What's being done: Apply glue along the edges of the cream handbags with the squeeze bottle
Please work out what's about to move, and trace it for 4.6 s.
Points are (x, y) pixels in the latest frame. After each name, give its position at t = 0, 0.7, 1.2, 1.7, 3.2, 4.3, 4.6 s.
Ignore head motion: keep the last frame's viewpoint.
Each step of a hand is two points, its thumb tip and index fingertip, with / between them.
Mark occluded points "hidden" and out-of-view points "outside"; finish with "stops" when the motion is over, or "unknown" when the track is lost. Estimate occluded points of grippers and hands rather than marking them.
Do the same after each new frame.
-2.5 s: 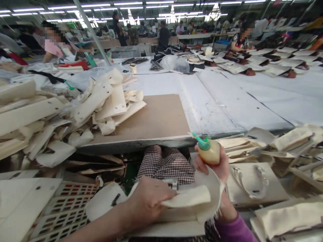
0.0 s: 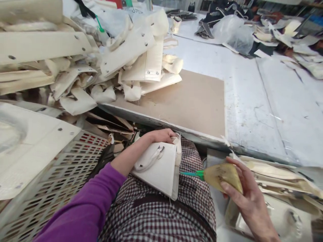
glue squeeze bottle with green nozzle: (222, 177) (214, 167) (213, 174) (214, 166) (217, 170) (212, 172) (213, 177)
right hand: (222, 179)/(227, 161) (212, 169)/(217, 156) (214, 179)/(213, 161) (213, 173)/(215, 156) (215, 169)/(216, 163) (211, 171)/(213, 162) (214, 177)/(212, 167)

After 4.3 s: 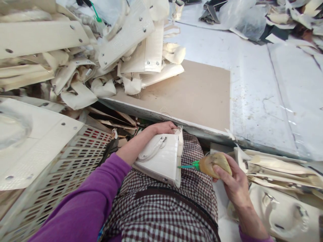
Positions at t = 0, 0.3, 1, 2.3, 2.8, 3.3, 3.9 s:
cream handbag: (159, 157) (159, 156) (161, 147) (159, 150) (157, 151) (157, 152) (153, 157)
glue squeeze bottle with green nozzle: (215, 165) (215, 171) (237, 180) (219, 176) (221, 175) (221, 177) (220, 183)
left hand: (173, 137)/(172, 137) (174, 137)/(173, 136) (173, 129)/(178, 133) (170, 137)/(174, 140) (165, 140)/(174, 143) (165, 141)/(173, 144) (161, 152)/(165, 155)
right hand: (214, 165)/(216, 155) (216, 170)/(214, 161) (239, 183)/(240, 171) (218, 180)/(223, 166) (220, 178)/(225, 167) (220, 179)/(223, 169) (222, 180)/(220, 176)

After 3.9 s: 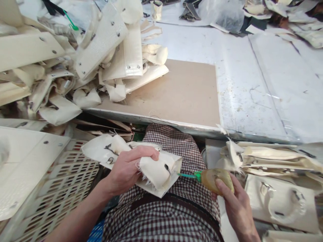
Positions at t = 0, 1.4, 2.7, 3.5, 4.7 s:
glue squeeze bottle with green nozzle: (217, 181) (215, 180) (217, 182) (219, 182) (223, 184)
left hand: (150, 159)/(155, 162) (154, 166)/(159, 171) (156, 163)/(161, 169) (161, 163)/(162, 166) (163, 166)/(164, 166)
right hand: (217, 178)/(217, 173) (215, 178)/(216, 171) (217, 179)/(215, 175) (221, 178)/(217, 177) (227, 181)/(217, 182)

